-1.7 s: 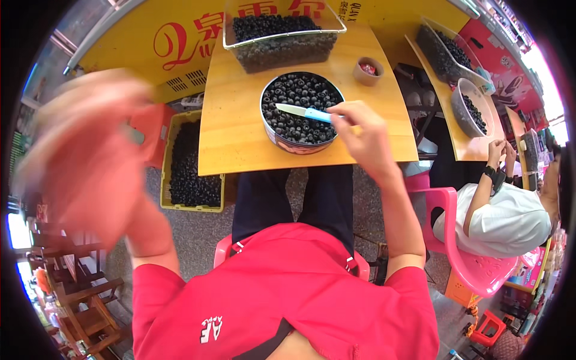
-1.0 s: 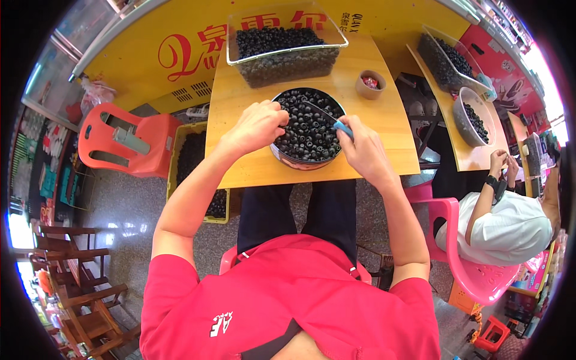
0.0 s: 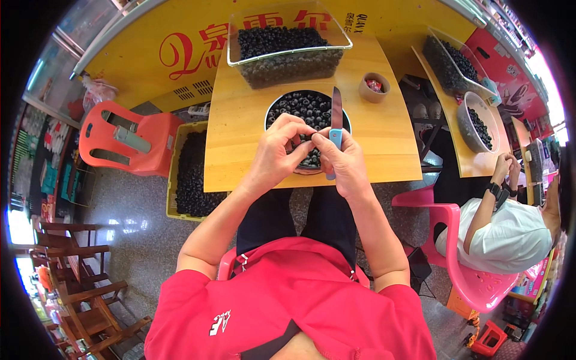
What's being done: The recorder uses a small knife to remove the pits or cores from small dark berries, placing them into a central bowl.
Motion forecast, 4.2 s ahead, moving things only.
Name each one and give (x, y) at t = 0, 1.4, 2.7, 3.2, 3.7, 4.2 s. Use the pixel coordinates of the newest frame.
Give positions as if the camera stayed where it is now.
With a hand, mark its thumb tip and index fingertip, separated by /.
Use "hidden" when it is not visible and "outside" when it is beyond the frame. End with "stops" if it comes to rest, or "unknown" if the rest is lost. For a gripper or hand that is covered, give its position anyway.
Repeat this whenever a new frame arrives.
small knife with blue handle: (336, 130) (326, 143) (329, 139) (316, 151) (319, 149) (353, 141)
small dark berry: (311, 137) (313, 136) (296, 143) (305, 142) (307, 143) (187, 151)
left hand: (310, 142)/(309, 132) (309, 138)/(310, 136) (295, 150)/(297, 142) (297, 148)/(304, 141) (298, 147)/(304, 142) (189, 155)/(187, 152)
right hand: (321, 135)/(319, 134) (326, 149)/(329, 139) (318, 143)/(314, 145) (313, 156)/(319, 149) (319, 152)/(322, 146) (347, 141)/(351, 140)

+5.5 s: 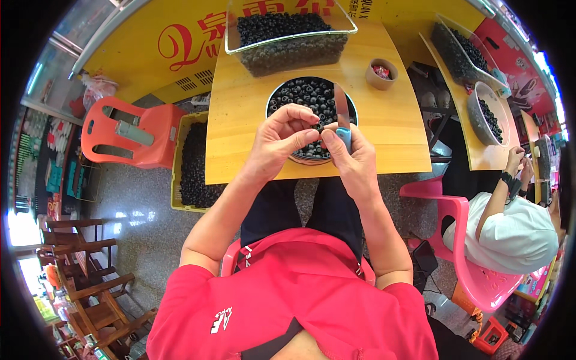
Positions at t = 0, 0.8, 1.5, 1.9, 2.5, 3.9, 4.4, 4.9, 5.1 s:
small knife with blue handle: (344, 128) (352, 125) (330, 138) (331, 138) (345, 127) (327, 142) (356, 126) stops
small dark berry: (318, 127) (323, 133) (317, 131) (318, 131) (310, 131) (312, 137) (198, 139) hidden hidden
left hand: (314, 134)/(313, 119) (316, 139)/(321, 126) (312, 138)/(312, 129) (312, 137)/(312, 130) (305, 138)/(306, 129) (305, 142)/(307, 133) (199, 144)/(196, 140) (260, 134)/(260, 127) (300, 146)/(298, 141)
right hand: (328, 133)/(324, 130) (330, 136)/(328, 132) (329, 143)/(332, 134) (331, 144)/(334, 133) (337, 133)/(341, 127) (328, 141)/(330, 134) (354, 130)/(359, 127) stops

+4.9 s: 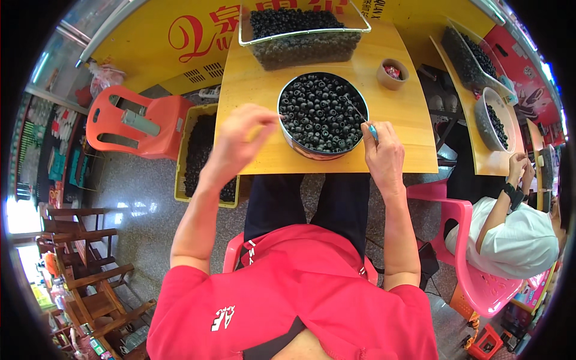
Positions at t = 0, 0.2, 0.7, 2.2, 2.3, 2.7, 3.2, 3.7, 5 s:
small knife with blue handle: (368, 124) (367, 124) (359, 127) (345, 131) (346, 131) (369, 118) (373, 109) (377, 120) (375, 122)
round tin bowl of dark berries: (322, 115) (322, 115) (322, 115) (322, 115) (322, 115) (322, 115) (322, 115) (335, 117) (336, 116)
small dark berry: hidden hidden (328, 119) (321, 138) (321, 138) (210, 124) hidden hidden hidden
left hand: (270, 127)/(271, 120) (310, 140)/(308, 136) (321, 123)/(325, 109) (316, 135)/(320, 130) (313, 135)/(318, 129) (212, 129)/(208, 126) (209, 129)/(200, 123) (319, 164)/(323, 149) (335, 144)/(336, 139)
right hand: (365, 127)/(370, 126) (366, 128)/(370, 126) (343, 130)/(337, 131) (347, 135)/(350, 129) (348, 134)/(352, 129) (363, 121)/(369, 115) (370, 115)/(372, 99) (375, 129)/(378, 110) (373, 123)/(378, 113)

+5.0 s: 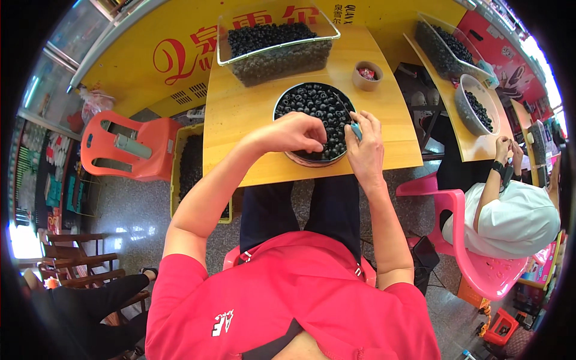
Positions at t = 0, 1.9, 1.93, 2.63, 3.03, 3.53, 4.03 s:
small knife with blue handle: (354, 124) (341, 138) (344, 136) (328, 141) (324, 150) (335, 138) (337, 139)
left hand: (317, 150)/(318, 145) (304, 145)/(308, 140) (304, 145)/(308, 140) (301, 148)/(302, 140) (304, 148)/(305, 139) (299, 146)/(301, 139) (301, 155)/(305, 143)
right hand: (351, 125)/(356, 115) (332, 140)/(336, 136) (333, 138)/(336, 136) (319, 144)/(317, 145) (324, 153)/(326, 147) (322, 144)/(325, 143) (326, 142)/(321, 149)

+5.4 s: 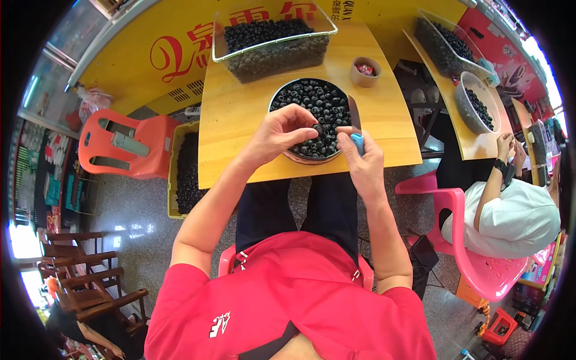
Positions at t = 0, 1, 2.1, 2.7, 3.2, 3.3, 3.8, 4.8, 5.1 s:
small knife with blue handle: (356, 133) (345, 131) (341, 132) (341, 132) (322, 146) (321, 146) (324, 145) (351, 134) (356, 137)
small dark berry: (318, 129) (318, 131) (317, 138) (312, 137) (308, 134) (308, 134) (306, 137) hidden hidden
left hand: (314, 136)/(313, 125) (312, 139)/(317, 125) (313, 146)/(315, 134) (305, 142)/(309, 133) (300, 140)/(304, 131) (301, 140)/(305, 131) (300, 143)/(305, 137) (270, 134)/(273, 126) (306, 140)/(309, 132)
right hand: (342, 136)/(344, 129) (327, 135)/(321, 133) (328, 132)/(324, 144) (326, 135)/(320, 141) (320, 146)/(322, 138) (319, 149)/(322, 139) (326, 146)/(326, 135) (347, 135)/(351, 133) (350, 137)/(354, 135)

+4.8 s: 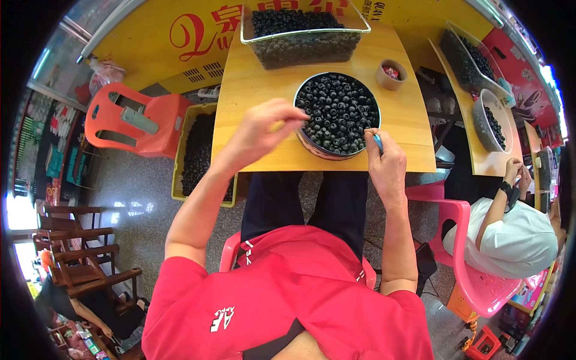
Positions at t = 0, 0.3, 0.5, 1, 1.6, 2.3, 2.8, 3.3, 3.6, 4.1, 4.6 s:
small knife with blue handle: (374, 134) (379, 138) (374, 134) (367, 129) (367, 130) (349, 142) (367, 130) (370, 127) (368, 126) (371, 129) (373, 129)
small dark berry: hidden hidden (342, 126) (341, 131) (340, 135) (334, 133) (222, 108) hidden hidden hidden hidden
small dark berry: hidden hidden hidden hidden hidden hidden hidden hidden hidden (341, 119) (346, 131)
left hand: (294, 123)/(297, 116) (328, 134)/(332, 127) (337, 136)/(341, 125) (336, 135)/(338, 124) (334, 141)/(339, 132) (332, 136)/(334, 133) (225, 115)/(222, 109) (208, 123)/(203, 116) (331, 130)/(333, 123) (337, 125)/(339, 114) (339, 135)/(342, 125)
right hand: (370, 135)/(374, 133) (374, 137)/(377, 135) (363, 137)/(360, 133) (349, 134)/(345, 130) (351, 132)/(345, 132) (347, 144)/(350, 136) (363, 132)/(367, 130) (368, 130)/(370, 124) (367, 128)/(369, 122) (361, 129)/(361, 125) (356, 130)/(350, 132)

